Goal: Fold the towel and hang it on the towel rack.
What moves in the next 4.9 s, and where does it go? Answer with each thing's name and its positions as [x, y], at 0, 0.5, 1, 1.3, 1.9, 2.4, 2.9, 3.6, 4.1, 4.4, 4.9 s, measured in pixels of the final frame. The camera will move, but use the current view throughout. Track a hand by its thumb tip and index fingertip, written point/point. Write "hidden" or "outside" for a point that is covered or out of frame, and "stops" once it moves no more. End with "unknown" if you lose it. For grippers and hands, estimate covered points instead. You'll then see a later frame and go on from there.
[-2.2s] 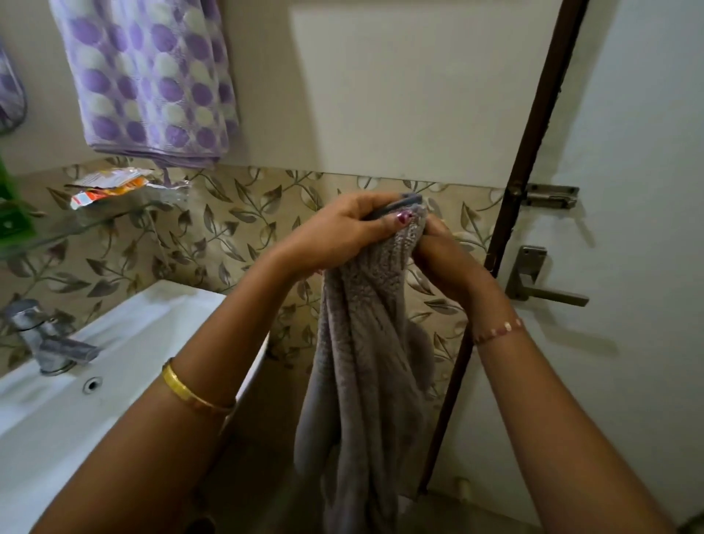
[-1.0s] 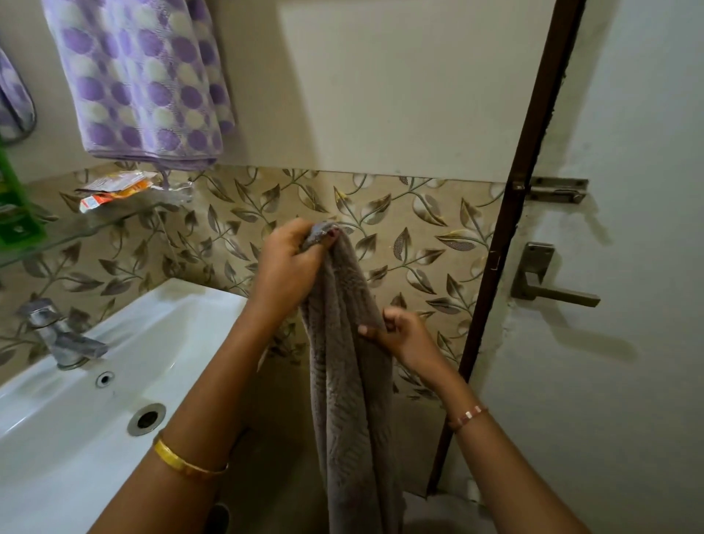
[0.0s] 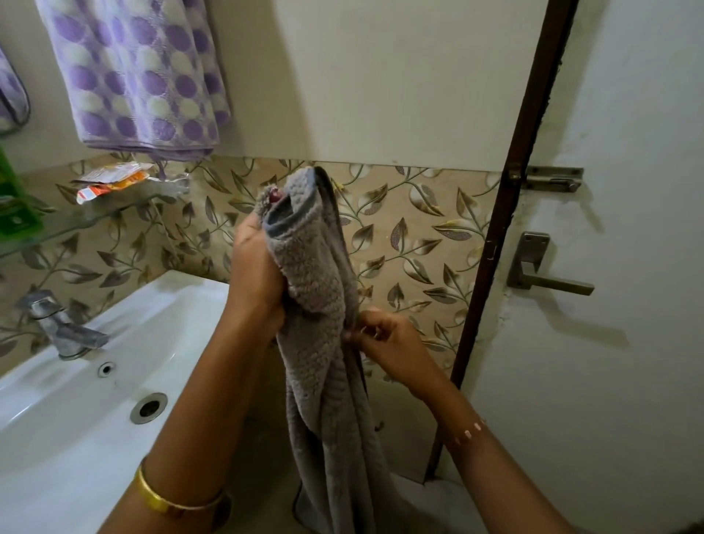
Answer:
grey textured towel: [328, 363] [321, 381] [347, 405] [342, 398] [347, 404] [317, 371] [362, 404] [345, 394] [320, 380] [352, 395] [348, 402]
left hand: [278, 207]/[293, 203] [242, 226]/[260, 225] [328, 262]/[352, 256] [288, 233]/[313, 237] [337, 268]/[352, 246] [203, 186]/[221, 178] [322, 261]/[346, 256] [332, 267]/[346, 239] [233, 225]/[237, 186] [328, 279]/[355, 267] [313, 264]/[333, 239]
right hand: [344, 335]/[341, 332] [359, 351]/[358, 364] [334, 239]/[329, 237] [349, 296]/[349, 305] [329, 247]/[328, 261] [356, 325]/[359, 334] [337, 264]/[346, 259] [313, 241]/[322, 255] [368, 292]/[360, 291] [336, 268]/[333, 261] [353, 290]/[356, 292]

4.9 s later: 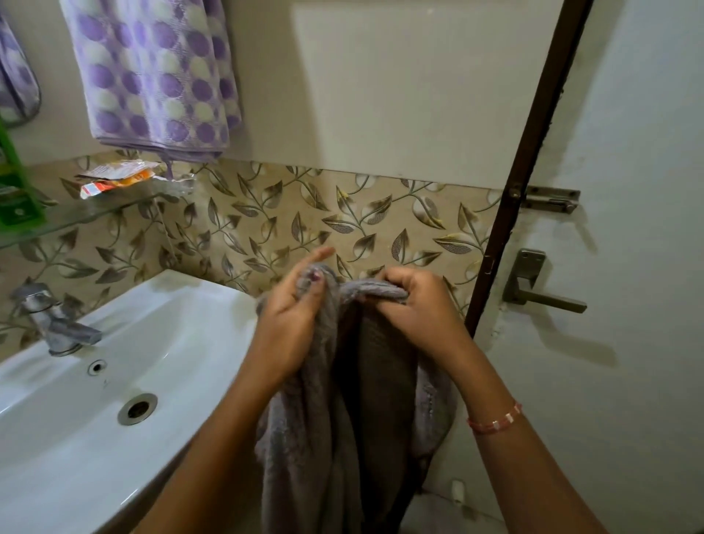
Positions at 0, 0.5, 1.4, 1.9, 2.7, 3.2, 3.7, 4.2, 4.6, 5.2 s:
grey textured towel: [352, 407] [323, 402] [341, 458] [344, 457] [333, 424] [335, 425] [326, 411] [354, 417] [329, 406] [298, 377]
left hand: [324, 270]/[344, 246] [271, 261]/[296, 272] [338, 326]/[349, 316] [361, 340]/[366, 300] [332, 273]/[347, 265] [316, 258]/[331, 257] [230, 239]/[252, 247] [346, 320]/[357, 306] [308, 273]/[325, 248] [238, 262]/[249, 239]
right hand: [359, 297]/[363, 299] [378, 317]/[394, 318] [338, 343]/[341, 340] [350, 324]/[348, 322] [357, 322]/[346, 291] [346, 365]/[335, 341] [372, 326]/[383, 331] [346, 303]/[354, 298] [356, 372]/[346, 353] [385, 344]/[389, 335]

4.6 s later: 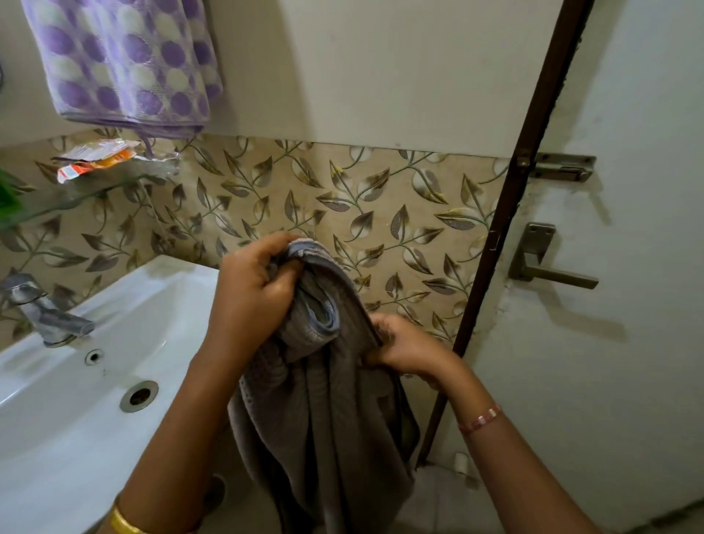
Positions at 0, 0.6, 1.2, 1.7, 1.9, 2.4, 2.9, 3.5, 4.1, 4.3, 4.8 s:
grey textured towel: [324, 396] [293, 366] [341, 413] [321, 395] [305, 395] [294, 372] [324, 392] [348, 435] [326, 430] [327, 438] [314, 412]
left hand: [297, 256]/[314, 228] [219, 246]/[229, 220] [347, 320]/[347, 286] [282, 277]/[295, 256] [251, 276]/[261, 255] [250, 285]/[261, 264] [270, 273]/[255, 248] [288, 283]/[285, 310] [322, 311]/[333, 281] [336, 335]/[333, 279] [266, 258]/[272, 228]
right hand: [354, 359]/[342, 340] [385, 327]/[389, 318] [334, 295]/[318, 284] [388, 308]/[390, 295] [379, 315]/[391, 317] [401, 278]/[403, 262] [407, 263]/[417, 284] [366, 293]/[379, 288] [332, 315]/[338, 306] [321, 310]/[330, 307] [331, 355]/[343, 362]

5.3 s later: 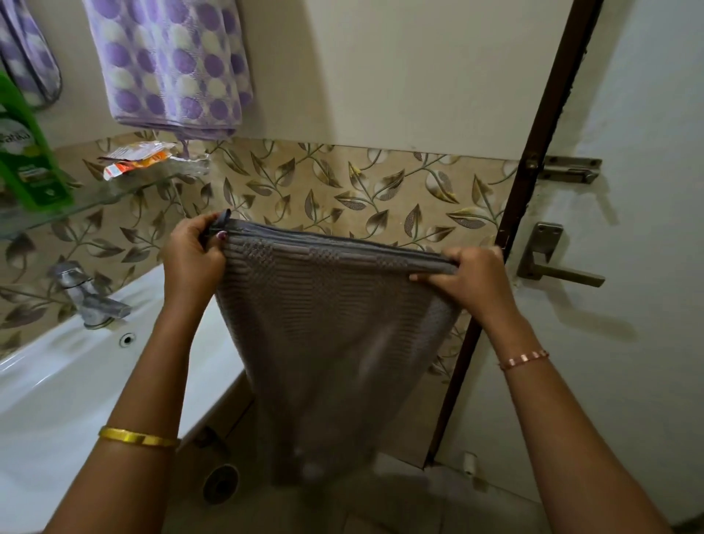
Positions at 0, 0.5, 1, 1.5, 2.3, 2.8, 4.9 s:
grey textured towel: [336, 347] [367, 336] [366, 354] [357, 339] [374, 319] [337, 289] outside
left hand: [218, 235]/[216, 210] [248, 221]/[257, 212] [254, 226]/[261, 215] [247, 210]/[244, 200] [352, 199]/[353, 159] [290, 151]/[286, 120] outside
right hand: [410, 270]/[430, 264] [450, 227]/[467, 221] [440, 217]/[448, 205] [439, 197]/[451, 196] [409, 132]/[401, 124] [373, 198]/[385, 173] outside

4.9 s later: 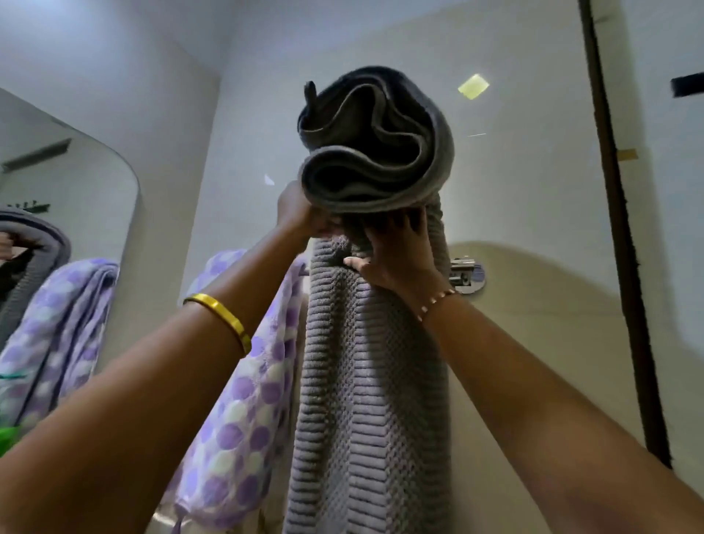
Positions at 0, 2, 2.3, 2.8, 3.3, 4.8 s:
grey textured towel: [374, 319] [373, 373] [376, 366] [362, 379] [358, 390] [371, 401]
left hand: [326, 200]/[336, 206] [356, 234]/[348, 239] [356, 231]/[358, 238] [357, 243]/[355, 252] [408, 253]/[400, 243] [385, 332]/[375, 289]
right hand: [346, 260]/[356, 207] [374, 229]/[377, 230] [376, 236]/[382, 252] [388, 226]/[390, 243] [426, 315]/[441, 290] [398, 327]/[405, 284]

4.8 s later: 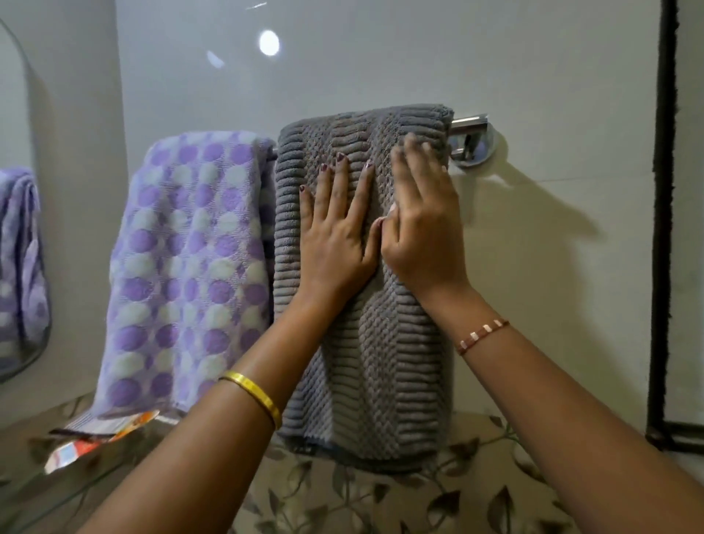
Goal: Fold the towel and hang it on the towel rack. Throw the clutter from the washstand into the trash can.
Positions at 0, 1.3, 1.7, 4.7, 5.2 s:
grey textured towel: [365, 297] [312, 365] stops
orange cardboard packaging: [104, 435] [78, 441] [81, 434] [48, 505] outside
clear plastic blister cover: hidden [168, 425] [168, 425] [117, 414] outside
left hand: [380, 216]/[363, 166] [15, 499]/[37, 462] [45, 485]/[58, 459] [27, 517]/[19, 507] outside
right hand: [396, 206]/[402, 152] [115, 494]/[98, 459] [130, 445]/[112, 428] [155, 432]/[161, 437] outside

